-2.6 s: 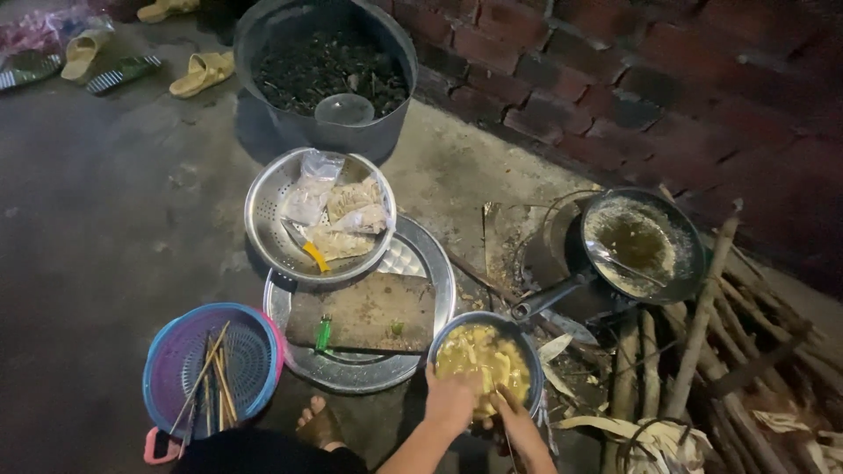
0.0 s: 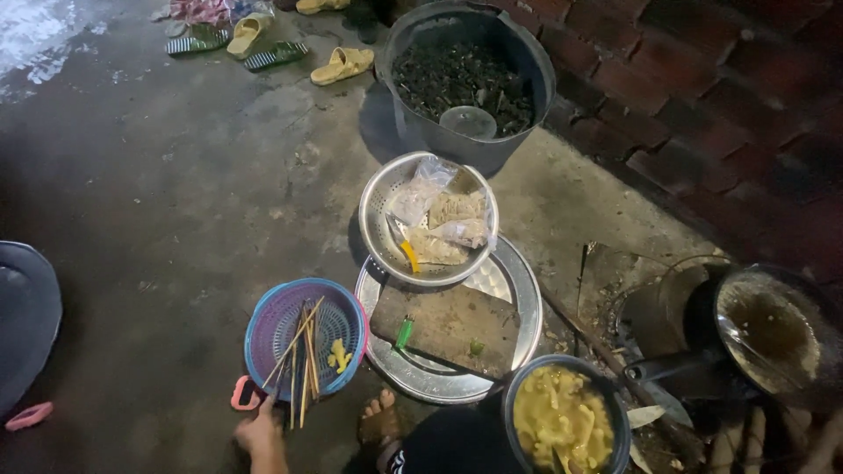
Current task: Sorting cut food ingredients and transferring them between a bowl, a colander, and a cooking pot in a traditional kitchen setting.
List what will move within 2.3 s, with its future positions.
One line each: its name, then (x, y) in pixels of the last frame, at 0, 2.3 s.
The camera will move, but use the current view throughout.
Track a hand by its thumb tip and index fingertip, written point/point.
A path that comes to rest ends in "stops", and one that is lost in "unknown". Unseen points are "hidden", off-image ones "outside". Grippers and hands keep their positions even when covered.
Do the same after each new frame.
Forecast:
blue plastic basket: (306, 338) (274, 320)
small clump of yellow food pieces: (339, 355) (313, 330)
left hand: (267, 397)/(261, 407) (248, 379)/(254, 375)

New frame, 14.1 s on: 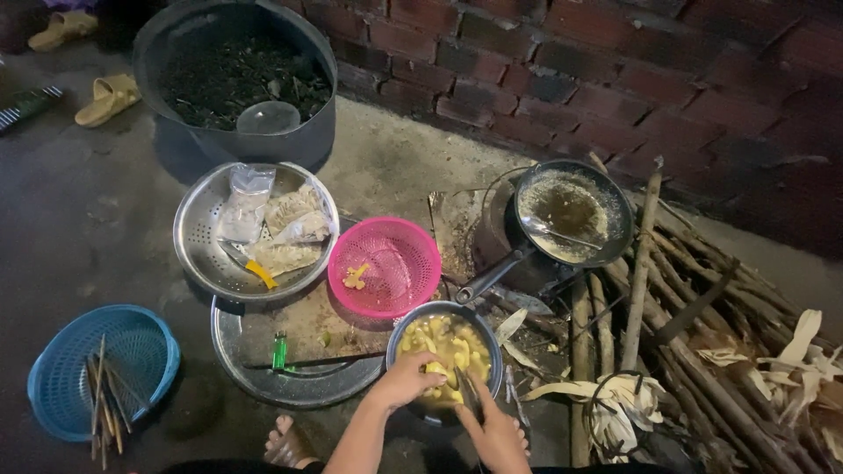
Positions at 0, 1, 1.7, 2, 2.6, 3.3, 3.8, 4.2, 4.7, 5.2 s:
steel kitchen knife: (468, 392) (468, 402) (478, 382) (467, 388) (468, 385) (479, 375) (478, 374) (466, 384) (464, 383) (473, 374)
left hand: (439, 382)/(440, 369) (437, 380)/(445, 363) (433, 379)/(443, 363) (432, 381)/(444, 363) (443, 380)/(444, 358) (457, 392)/(461, 377) (452, 372)/(454, 367) (449, 399)/(455, 368) (449, 388)/(455, 360) (451, 385)/(448, 362)
right hand: (461, 411)/(473, 374) (459, 410)/(474, 377) (480, 395)/(477, 372) (469, 404)/(467, 378) (469, 400)/(478, 372) (480, 393)/(471, 377) (480, 396)/(478, 372) (469, 399)/(462, 388) (467, 404)/(479, 373) (477, 393)/(480, 365)

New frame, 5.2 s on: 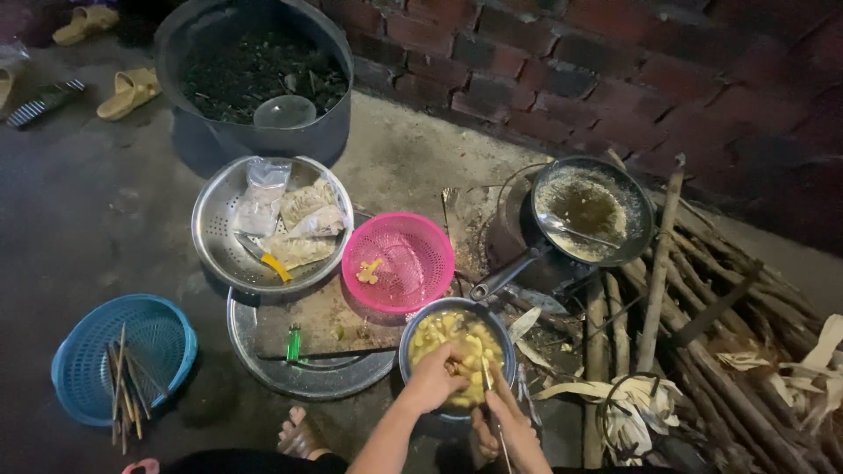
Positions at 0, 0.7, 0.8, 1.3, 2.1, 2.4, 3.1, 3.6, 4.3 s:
steel kitchen knife: (486, 374) (475, 383) (476, 383) (473, 383) (473, 388) (471, 386) (477, 389) (468, 386) (468, 387)
right hand: (490, 394)/(493, 366) (478, 399)/(480, 372) (477, 398)/(478, 369) (476, 401)/(473, 372) (472, 406)/(471, 381) (473, 402)/(470, 382) (472, 403)/(479, 373) (467, 402)/(469, 375) (468, 405)/(470, 378)

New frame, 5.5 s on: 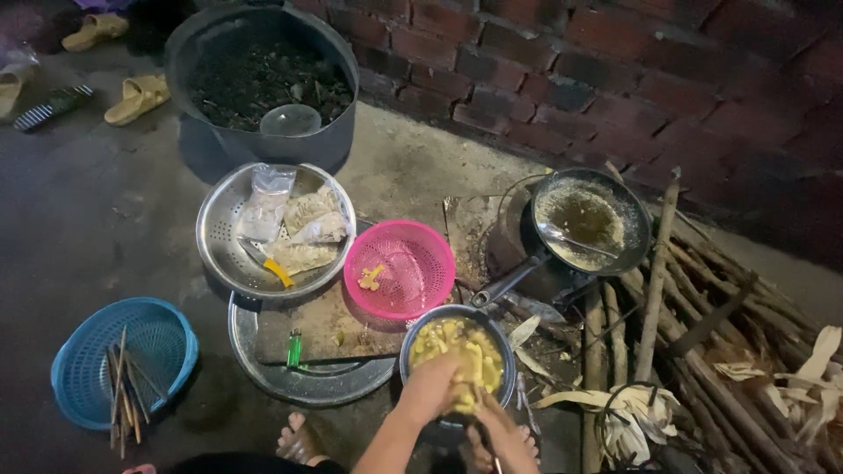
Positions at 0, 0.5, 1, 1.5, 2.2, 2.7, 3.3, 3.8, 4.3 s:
steel kitchen knife: (477, 395) (469, 388) (471, 385) (481, 380) (473, 382) (479, 380) (488, 375) (471, 383) (481, 383)
left hand: (458, 385)/(460, 377) (440, 365)/(437, 342) (449, 375)/(451, 353) (446, 380)/(455, 355) (451, 383)/(460, 357) (447, 375)/(444, 345) (447, 377)/(451, 349) (450, 381)/(452, 361) (450, 367)/(453, 369)
right hand: (480, 407)/(475, 391) (469, 409)/(476, 378) (476, 404)/(483, 379) (484, 396)/(483, 378) (476, 401)/(489, 378) (484, 399)/(474, 394) (492, 397)/(491, 377) (475, 402)/(478, 381) (484, 398)/(481, 380)

